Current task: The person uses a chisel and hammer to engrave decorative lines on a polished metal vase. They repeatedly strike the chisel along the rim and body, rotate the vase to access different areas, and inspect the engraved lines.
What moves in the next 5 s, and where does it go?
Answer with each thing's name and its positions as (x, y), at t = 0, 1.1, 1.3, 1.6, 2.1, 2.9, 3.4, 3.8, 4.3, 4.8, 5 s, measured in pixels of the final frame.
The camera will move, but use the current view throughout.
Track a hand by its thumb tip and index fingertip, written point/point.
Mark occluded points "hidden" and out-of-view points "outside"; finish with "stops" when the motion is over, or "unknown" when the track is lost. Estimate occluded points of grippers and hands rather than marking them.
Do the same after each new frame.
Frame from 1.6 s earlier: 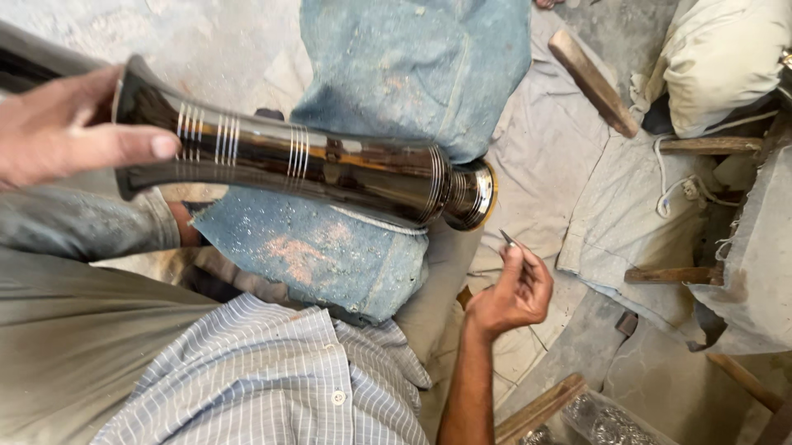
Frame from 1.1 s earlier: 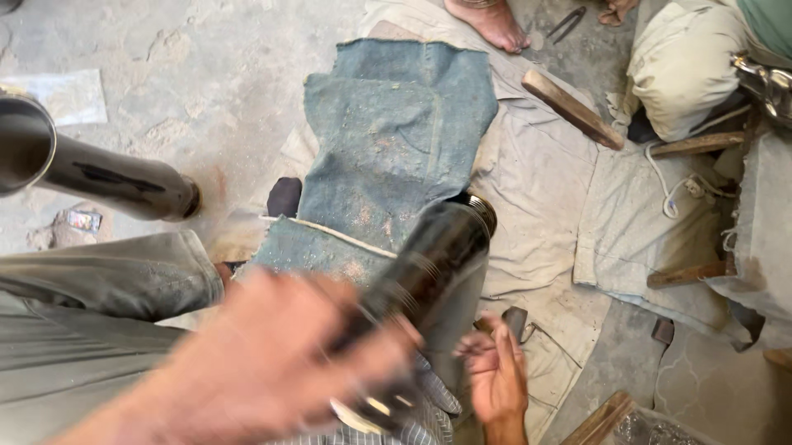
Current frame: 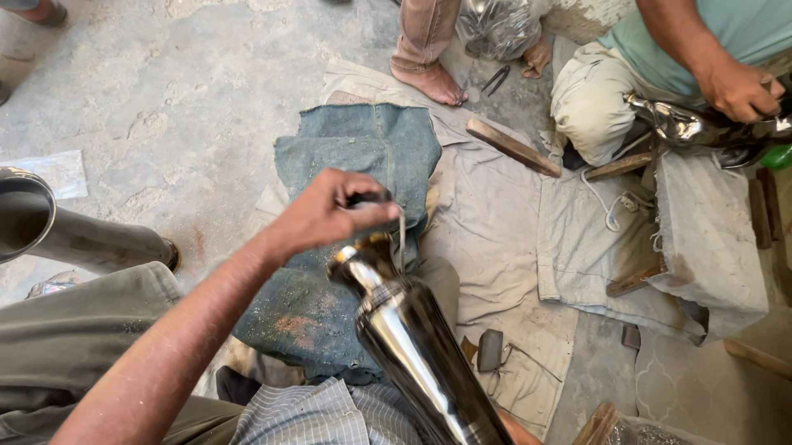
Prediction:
polished dark metal vase with gold rim: (421, 358) (290, 306) stops
small steel chisel: (369, 198) (241, 273) (234, 292) (307, 174) (385, 195) (405, 203) (406, 207) (402, 194) (397, 203) (373, 169) (368, 162)
wooden hammering stick: hidden hidden hidden hidden (496, 352) (506, 255) (522, 261) (511, 296) (486, 274) (544, 210) (501, 122)
white cord loop: (402, 237) (346, 216) stops
left hand: (398, 215)/(386, 220) (266, 269)/(261, 254) (257, 295)/(263, 271) (312, 192)/(318, 179) (376, 207)/(400, 181) (388, 197)/(423, 188) (385, 201)/(422, 195) (389, 207)/(422, 185) (387, 203)/(414, 192) (369, 191)/(380, 150) (365, 188)/(369, 146)
right hand: (492, 418)/(449, 377) (454, 334)/(453, 332) (444, 343)/(442, 343) (431, 353)/(428, 358) (471, 368)/(481, 342) (463, 285)/(486, 275) (466, 294)/(490, 294) (460, 305)/(483, 287) (468, 300)/(505, 259) (498, 229)/(526, 173) (498, 205)/(505, 142)

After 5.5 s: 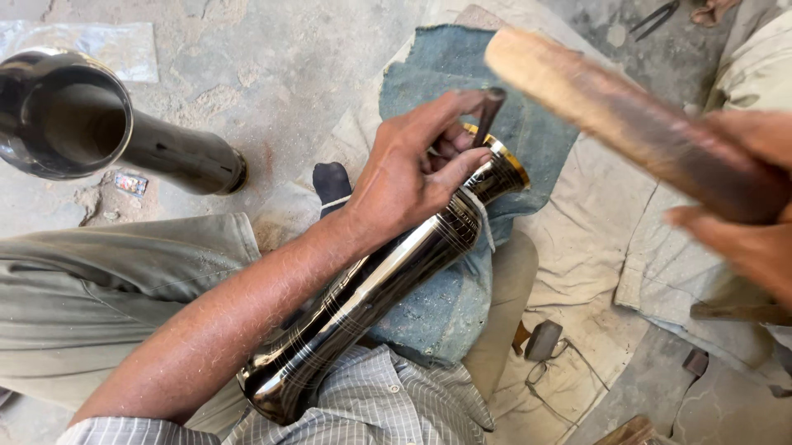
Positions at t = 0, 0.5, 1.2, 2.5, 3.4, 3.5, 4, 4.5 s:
polished dark metal vase with gold rim: (377, 278) (391, 270) (383, 278) stops
small steel chisel: (484, 126) (410, 103) (551, 184) (564, 223) (564, 215) (571, 206) (550, 152) (535, 139)
wooden hammering stick: (643, 130) (515, 268) (637, 310) (614, 331) (591, 294) (628, 353) (694, 221) hidden
left hand: (486, 153)/(488, 96) (434, 118)/(420, 77) (523, 203)/(572, 170) (563, 190)/(594, 206) (555, 193)/(585, 195) (548, 195)/(597, 183) (528, 175)/(561, 130) (521, 173)/(541, 119)
right hand: (674, 210)/(688, 149) (474, 287)/(482, 257) (552, 351)/(599, 304) (531, 343)/(568, 326) (534, 329)/(557, 330) (551, 316)/(583, 315) (650, 287)/(647, 301) (672, 284)/(672, 274)

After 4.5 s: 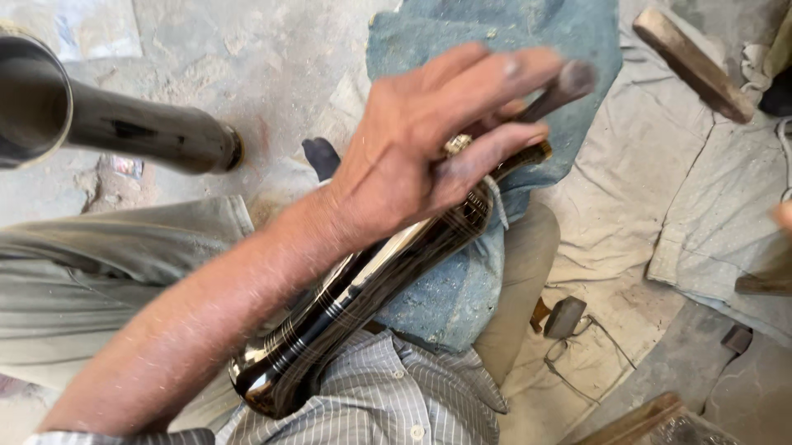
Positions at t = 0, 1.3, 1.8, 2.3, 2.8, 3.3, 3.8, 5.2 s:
small steel chisel: (547, 99) (590, 194) (601, 179) (590, 178) (572, 122) (515, 67) (522, 81) (597, 183)
wooden hammering stick: hidden (625, 311) (666, 298) (659, 279) (741, 201) (725, 123) (710, 52) (668, 346)
left hand: (529, 143)/(554, 71) (587, 150)/(634, 156) (561, 160)/(647, 148) (564, 162)/(616, 155) (542, 150)/(602, 94) (516, 111)/(510, 28) (514, 122)/(506, 39) (560, 160)/(619, 151)
right hand: (716, 262)/(716, 249) (545, 328)/(565, 326) (572, 325)/(640, 303) (584, 308)/(665, 292) (690, 286)/(746, 258) (716, 202)/(741, 167) (727, 192)/(744, 157) (590, 340)/(627, 318)

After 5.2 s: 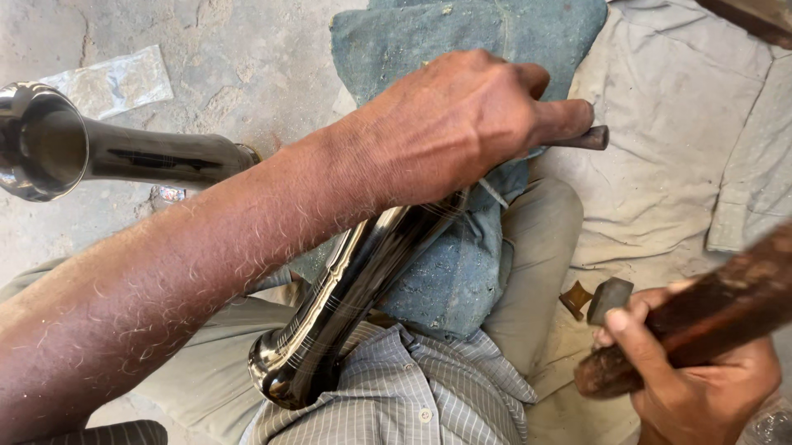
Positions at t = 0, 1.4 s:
small steel chisel: (572, 138) (577, 172)
wooden hammering stick: (699, 315) (604, 274)
left hand: (527, 121)/(591, 100) (574, 130)/(544, 135)
right hand: (608, 316)/(648, 288) (512, 303)/(545, 285)

